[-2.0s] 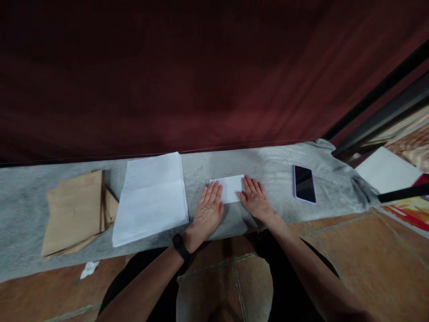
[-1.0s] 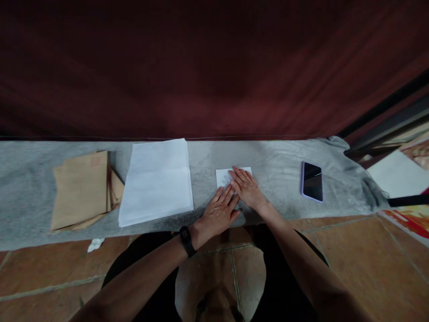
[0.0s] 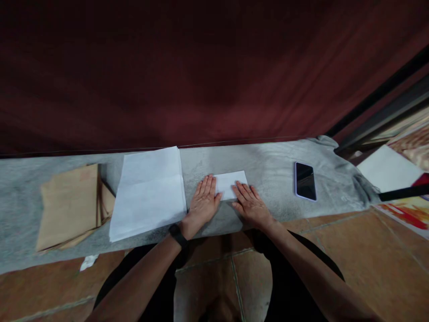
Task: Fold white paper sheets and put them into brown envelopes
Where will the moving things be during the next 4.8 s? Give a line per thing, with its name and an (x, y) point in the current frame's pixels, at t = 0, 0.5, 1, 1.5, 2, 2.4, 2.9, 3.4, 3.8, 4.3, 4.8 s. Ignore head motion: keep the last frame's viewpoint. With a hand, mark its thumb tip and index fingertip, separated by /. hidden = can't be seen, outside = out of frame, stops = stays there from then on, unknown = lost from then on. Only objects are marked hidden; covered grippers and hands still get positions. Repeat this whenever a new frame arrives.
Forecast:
left hand: (220, 195)/(215, 178) (230, 207)/(233, 190) (226, 209)/(226, 190) (228, 209)/(225, 191) (223, 200)/(226, 189) (215, 181)/(216, 181) (213, 181)/(214, 182) (212, 179)/(210, 179) (211, 191)/(217, 192) (214, 202)/(222, 201) (237, 209)/(237, 193)
right hand: (234, 204)/(233, 188) (234, 209)/(233, 191) (246, 196)/(247, 184) (248, 188)/(246, 185) unknown

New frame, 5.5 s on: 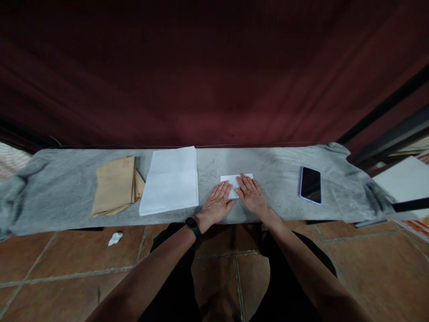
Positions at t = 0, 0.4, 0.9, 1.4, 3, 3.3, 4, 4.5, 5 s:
brown envelope: (114, 185) (114, 185) (114, 185) (114, 185) (91, 187) (132, 181) (210, 169) (209, 184) (213, 184)
left hand: (233, 202)/(232, 187) (228, 197)/(226, 185) (233, 192)/(233, 178) (233, 196)/(229, 181) (98, 208)/(83, 208) unknown
right hand: (237, 191)/(238, 178) (245, 188)/(249, 176) (235, 192)/(237, 180) (241, 190)/(245, 178) (242, 198)/(241, 185) (242, 195)/(240, 185) (234, 174)/(230, 173) (233, 182)/(230, 179) (233, 179)/(230, 178)

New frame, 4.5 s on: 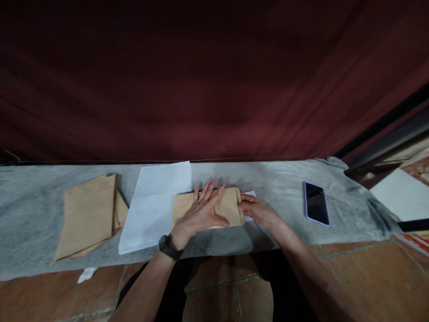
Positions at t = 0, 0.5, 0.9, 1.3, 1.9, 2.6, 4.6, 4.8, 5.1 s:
brown envelope: (208, 208) (212, 207) (212, 206) (214, 206) (218, 203) (219, 201) (231, 217) (225, 210) (210, 199)
left hand: (227, 224)/(224, 185) (226, 232)/(228, 191) (224, 225)/(229, 188) (226, 223)/(235, 192) (220, 219)/(229, 191) (219, 216)/(225, 187) (223, 228)/(240, 205) (218, 222)/(232, 198) (211, 214)/(214, 183)
right hand: (237, 207)/(231, 202) (236, 203)/(232, 201) (238, 201)/(233, 198) (237, 208)/(231, 203) (241, 208)/(237, 207) (247, 196)/(246, 191) unknown

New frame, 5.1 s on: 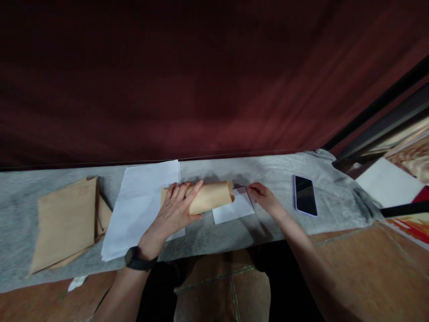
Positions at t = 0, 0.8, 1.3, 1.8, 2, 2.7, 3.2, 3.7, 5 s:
folded white paper sheet: (233, 207) (244, 189) (242, 188) (244, 189) (243, 191) (240, 188) (243, 187) hidden hidden
brown envelope: (198, 199) (194, 200) (193, 198) (198, 197) (205, 197) (210, 197) (211, 196) (225, 175) (223, 195)
left hand: (201, 213)/(202, 182) (196, 215)/(197, 184) (197, 213)/(196, 182) (202, 213)/(200, 181) (208, 215)/(206, 181) (213, 215)/(212, 183) (214, 214)/(213, 183) (214, 194)/(210, 191) (217, 214)/(211, 211)
right hand: (247, 191)/(246, 191) (256, 190)/(260, 192) (257, 188)/(260, 191) (253, 189)/(253, 193) (247, 190)/(246, 195) (236, 197)/(234, 201) (238, 196)/(239, 183) (243, 194)/(242, 189) (232, 203)/(228, 190)

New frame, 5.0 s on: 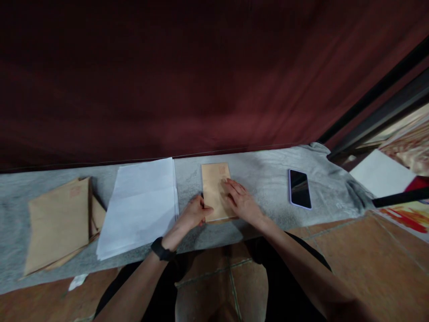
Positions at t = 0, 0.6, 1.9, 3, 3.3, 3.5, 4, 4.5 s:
left hand: (212, 210)/(206, 207) (231, 228)/(233, 207) (232, 236)/(231, 216) (231, 182)/(233, 172) (230, 189)/(233, 177) (228, 197)/(233, 185) (225, 225)/(229, 205) (220, 224)/(228, 213)
right hand: (227, 198)/(223, 186) (223, 190)/(218, 179) (219, 211)/(211, 204) (226, 222)/(218, 218) (228, 222)/(218, 218) (229, 223)/(219, 223) (236, 223)/(226, 219) (231, 218)/(227, 220)

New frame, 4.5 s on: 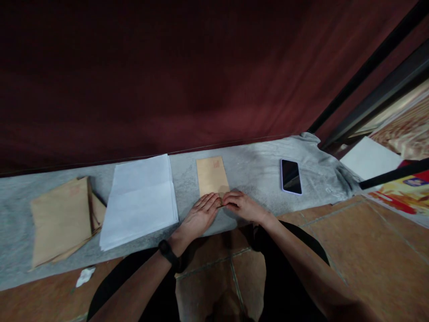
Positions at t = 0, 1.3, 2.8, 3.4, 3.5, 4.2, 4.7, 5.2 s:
left hand: (215, 213)/(223, 203) (218, 223)/(219, 205) (228, 182)/(225, 171) (227, 184)/(225, 173) (226, 191)/(225, 178) (219, 221)/(220, 201) (209, 206)/(206, 190) (217, 197)/(212, 185)
right hand: (225, 206)/(222, 209) (219, 226)/(216, 207) (227, 222)/(226, 204) (226, 223)/(223, 206) (226, 223)/(223, 207) (231, 219)/(226, 204) (225, 217)/(226, 203) (226, 207)/(223, 195)

